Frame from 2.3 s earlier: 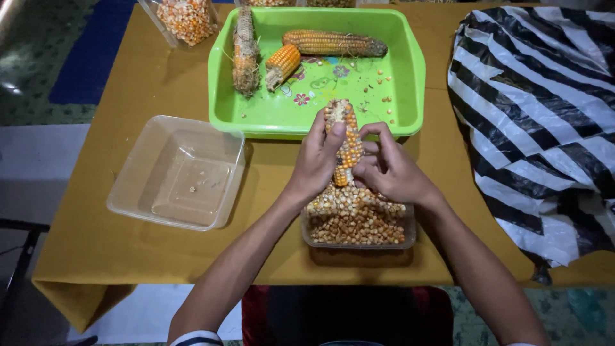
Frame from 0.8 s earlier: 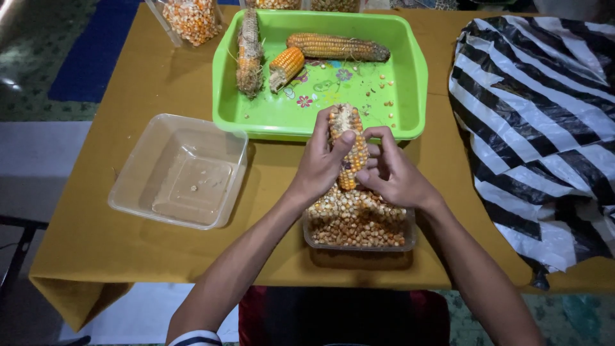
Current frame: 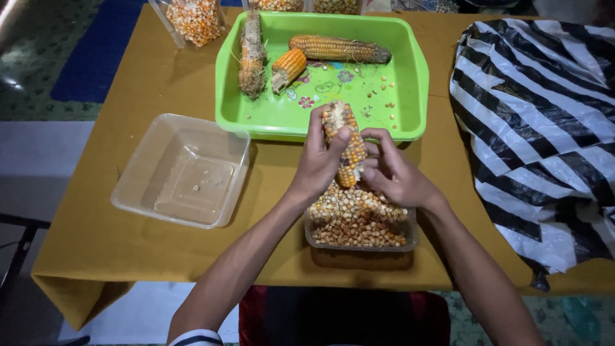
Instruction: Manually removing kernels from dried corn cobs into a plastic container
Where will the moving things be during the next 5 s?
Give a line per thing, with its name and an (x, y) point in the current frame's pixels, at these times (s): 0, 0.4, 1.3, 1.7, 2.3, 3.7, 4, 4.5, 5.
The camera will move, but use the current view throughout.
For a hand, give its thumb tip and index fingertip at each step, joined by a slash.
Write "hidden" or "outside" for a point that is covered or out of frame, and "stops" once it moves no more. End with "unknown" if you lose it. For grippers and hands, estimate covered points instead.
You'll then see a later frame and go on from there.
left hand: (348, 131)/(339, 105) (354, 138)/(339, 110) (362, 146)/(346, 110) (356, 141)/(338, 108) (353, 140)/(343, 110) (337, 131)/(328, 107) (337, 132)/(323, 107) (355, 136)/(340, 106) (359, 140)/(343, 107)
right hand: (362, 172)/(359, 139) (360, 169)/(362, 143) (369, 161)/(368, 137) (372, 159)/(367, 135) (370, 156)/(368, 130) (379, 152)/(362, 122) (372, 153)/(362, 120) (369, 158)/(369, 129) (369, 163)/(364, 128)

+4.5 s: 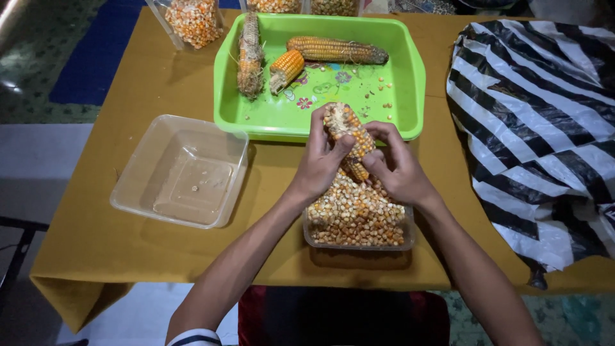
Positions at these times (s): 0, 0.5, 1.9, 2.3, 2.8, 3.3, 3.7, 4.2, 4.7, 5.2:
left hand: (353, 137)/(338, 107) (356, 140)/(341, 108) (354, 148)/(337, 115) (358, 149)/(342, 116) stops
right hand: (367, 159)/(367, 130) (367, 163)/(361, 129) (363, 175)/(358, 141) stops

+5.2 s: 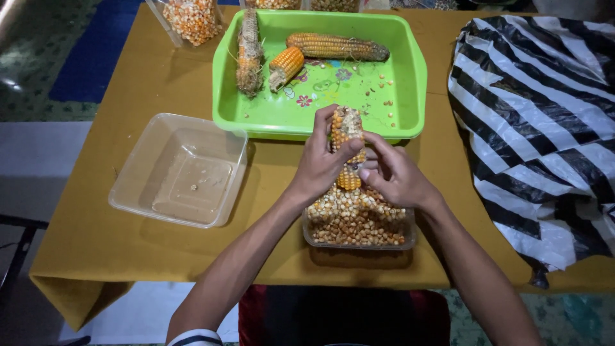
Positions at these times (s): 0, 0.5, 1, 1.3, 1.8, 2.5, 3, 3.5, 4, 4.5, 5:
left hand: (361, 144)/(339, 109) (359, 139)/(337, 107) (350, 132)/(336, 105) (356, 136)/(338, 107) (356, 137)/(336, 106) (359, 132)/(335, 108) (350, 128)/(335, 108) (351, 128)/(333, 110) (350, 126)/(333, 109) (333, 128)/(328, 113) (353, 130)/(350, 121)
right hand: (365, 173)/(354, 137) (367, 179)/(359, 136) (366, 173)/(353, 136) (360, 183)/(353, 134) (364, 179)/(354, 131) (362, 187)/(354, 134) (365, 179)/(354, 135) (363, 188)/(355, 136) (367, 183)/(355, 138) (362, 183)/(356, 134) (354, 170)/(362, 126)

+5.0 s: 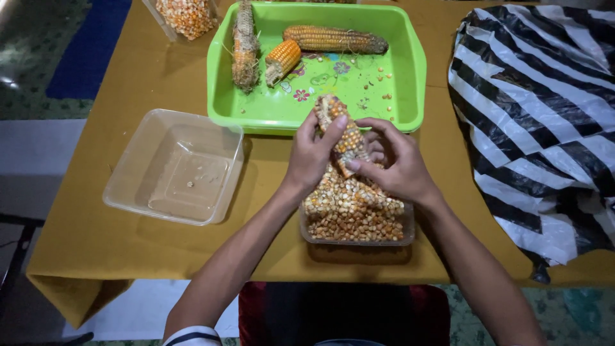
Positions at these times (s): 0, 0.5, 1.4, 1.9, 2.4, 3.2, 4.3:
partly shelled dried corn cob: (341, 136) (346, 130) (343, 137) (273, 122) (173, 141) (165, 139) (160, 142)
left hand: (351, 125)/(348, 116) (342, 123)/(337, 102) (347, 125)/(338, 118) (291, 97)/(264, 81) (178, 125)/(144, 114) (163, 121)/(134, 106) (143, 121)/(122, 110)
right hand: (352, 166)/(361, 120) (351, 160)/(359, 127) (348, 169)/(355, 139) (304, 161)/(304, 127) (211, 171)/(204, 143) (197, 158)/(191, 135) (186, 155)/(186, 137)

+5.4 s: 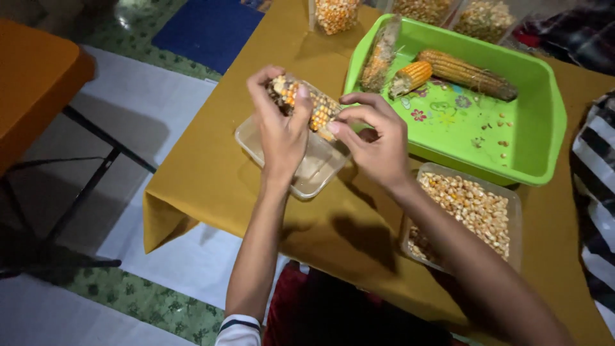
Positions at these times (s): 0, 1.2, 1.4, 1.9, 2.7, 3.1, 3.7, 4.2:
partly shelled dried corn cob: (307, 107) (313, 113) (321, 115) (323, 121) (311, 119) stops
left hand: (300, 89)/(279, 74) (308, 89)/(290, 78) (316, 88)/(301, 83) (316, 106)/(310, 85) (307, 98)/(295, 83) (308, 99)/(297, 83) (307, 101)/(295, 83) (299, 94)/(301, 82)
right hand: (331, 124)/(335, 118) (467, 220)/(469, 215) (483, 234)/(478, 221) (409, 188)/(402, 173) (324, 138)/(320, 113) (326, 141)/(323, 113) (329, 138)/(322, 113) (328, 134)/(326, 109)

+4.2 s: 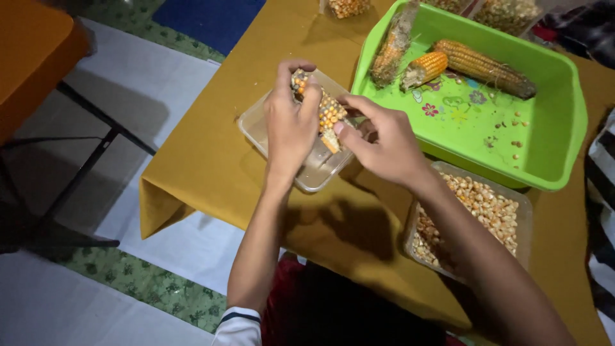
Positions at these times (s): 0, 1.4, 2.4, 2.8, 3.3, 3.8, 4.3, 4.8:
partly shelled dried corn cob: (320, 109) (490, 185) (487, 186) (482, 187) (459, 164) (323, 103) (309, 96) (308, 98)
left hand: (309, 82)/(311, 70) (507, 168)/(496, 147) (499, 168)/(484, 150) (495, 166)/(484, 148) (481, 142)/(483, 116) (322, 67)/(325, 57) (306, 62)/(302, 50) (304, 65)/(301, 54)
right hand: (337, 127)/(336, 100) (485, 214)/(502, 205) (498, 210)/(512, 210) (496, 223)/(501, 214) (466, 194)/(487, 182) (337, 147)/(341, 115) (325, 124)/(334, 103) (334, 129)/(337, 116)

